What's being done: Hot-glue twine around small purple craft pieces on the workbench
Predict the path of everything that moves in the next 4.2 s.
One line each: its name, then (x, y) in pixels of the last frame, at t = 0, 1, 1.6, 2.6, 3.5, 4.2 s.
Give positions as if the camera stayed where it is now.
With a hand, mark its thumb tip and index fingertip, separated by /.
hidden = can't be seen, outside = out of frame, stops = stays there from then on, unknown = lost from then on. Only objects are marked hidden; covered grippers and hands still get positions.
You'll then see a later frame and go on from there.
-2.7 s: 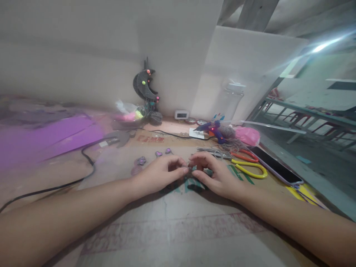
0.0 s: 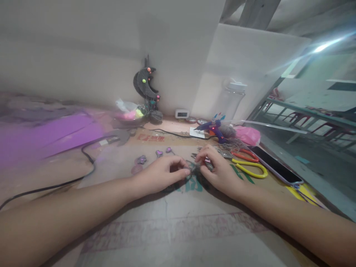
left hand: (191, 172)/(189, 176) (191, 172)/(189, 176) (190, 169)/(187, 173) (188, 166)/(187, 168) stops
right hand: (204, 164)/(198, 164) (197, 165)/(194, 166) (200, 167)/(191, 169) (200, 164)/(202, 165) (197, 167)/(189, 165) (198, 167)/(190, 166)

